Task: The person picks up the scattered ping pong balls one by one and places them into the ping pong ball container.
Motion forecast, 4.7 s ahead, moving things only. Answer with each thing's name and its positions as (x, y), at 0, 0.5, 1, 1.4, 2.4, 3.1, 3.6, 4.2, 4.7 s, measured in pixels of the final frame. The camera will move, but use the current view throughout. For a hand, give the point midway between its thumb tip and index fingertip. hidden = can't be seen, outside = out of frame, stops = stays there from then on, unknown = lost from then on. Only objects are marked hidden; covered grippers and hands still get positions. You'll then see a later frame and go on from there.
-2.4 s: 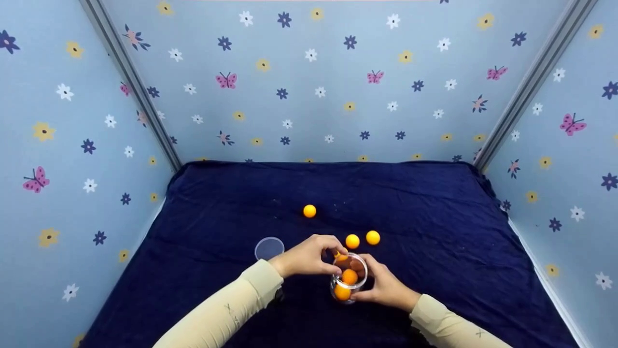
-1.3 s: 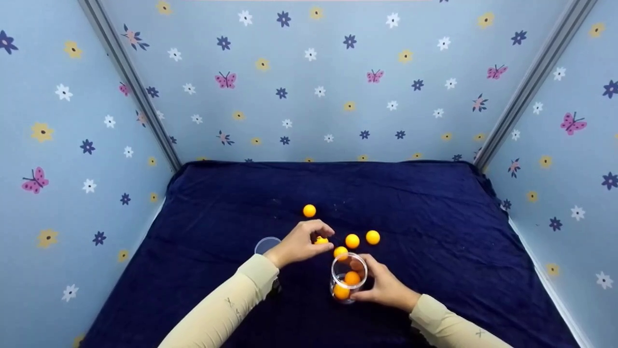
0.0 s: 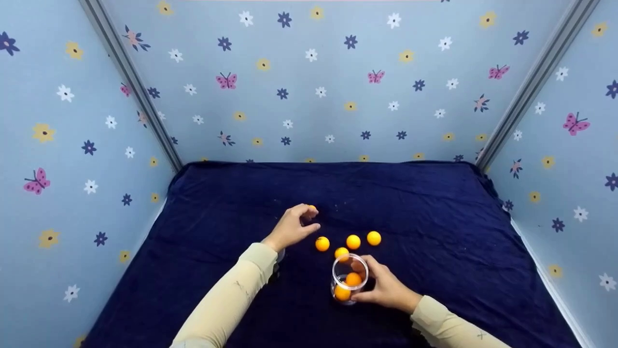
left hand: (311, 216) (308, 208) (306, 206) (305, 206) (305, 204) (308, 206) (312, 203) stops

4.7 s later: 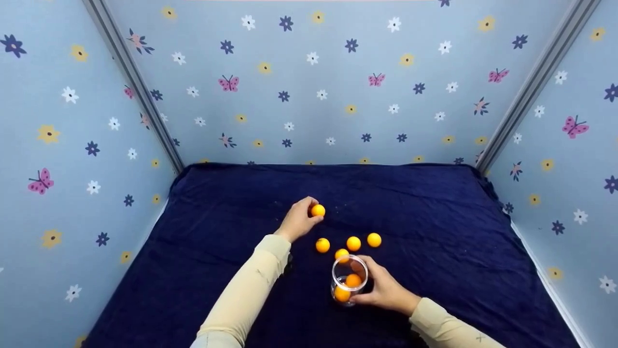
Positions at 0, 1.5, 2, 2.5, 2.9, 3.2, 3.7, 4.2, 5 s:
orange ping pong ball: (318, 211) (308, 214) (310, 216) (312, 215) (317, 219) (319, 222) (327, 227) (335, 237) (345, 257)
left hand: (314, 207) (305, 212) (306, 213) (309, 213) (314, 216) (316, 219) (323, 225) (331, 235) (341, 254)

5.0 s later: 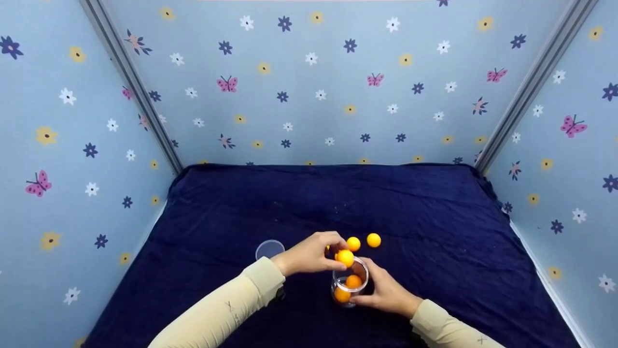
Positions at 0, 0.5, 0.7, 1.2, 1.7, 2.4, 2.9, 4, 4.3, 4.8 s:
orange ping pong ball: (345, 258) (345, 264) (345, 265) (344, 266) (343, 275) stops
left hand: (341, 254) (341, 261) (341, 262) (341, 263) (337, 255) (326, 239) (320, 235) stops

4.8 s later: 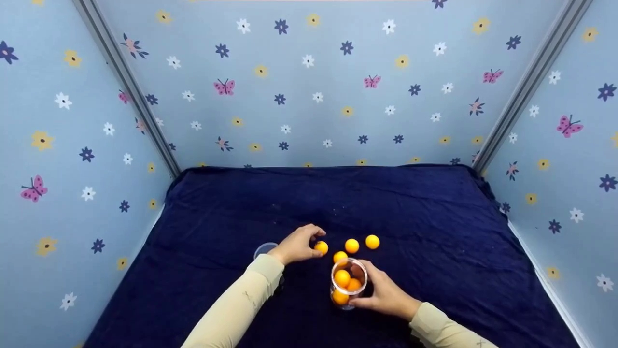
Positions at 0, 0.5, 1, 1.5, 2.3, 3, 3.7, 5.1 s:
orange ping pong ball: (321, 248) (321, 248) (320, 248) (321, 246) (319, 240) (319, 239) (323, 239) (343, 250)
left hand: (317, 240) (317, 241) (318, 242) (319, 243) (316, 237) (315, 236) (319, 236) (340, 247)

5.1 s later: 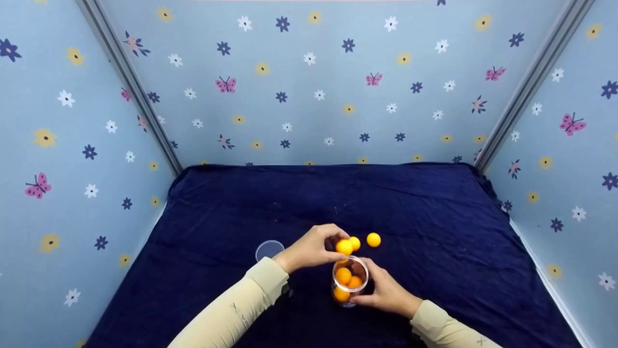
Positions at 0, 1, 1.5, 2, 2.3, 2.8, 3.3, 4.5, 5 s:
orange ping pong ball: (344, 247) (350, 263) (352, 267) (354, 283) stops
left hand: (341, 244) (345, 260) (346, 262) (344, 256) (343, 256) (337, 257) (333, 258) (336, 269) (339, 270)
right hand: (344, 274) (342, 274) (344, 275) (343, 275) (343, 275) (347, 268) (349, 263) (363, 241) (367, 238)

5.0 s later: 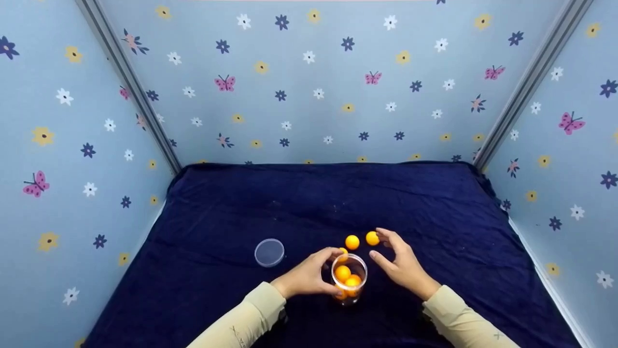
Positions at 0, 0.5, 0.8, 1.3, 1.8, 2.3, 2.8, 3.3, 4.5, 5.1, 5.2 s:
clear plastic ball container: (348, 278) (348, 279) (349, 278) (348, 279) (342, 274) (329, 267) (319, 265) stops
orange ping pong ball: (343, 273) (343, 273) (343, 273) (342, 273) (336, 268) (323, 262) (314, 260) stops
orange ping pong ball: (353, 281) (353, 281) (353, 281) (353, 282) (347, 276) (333, 270) (325, 267) stops
left hand: (338, 268) (341, 271) (342, 270) (344, 271) (338, 266) (324, 259) (315, 258) stops

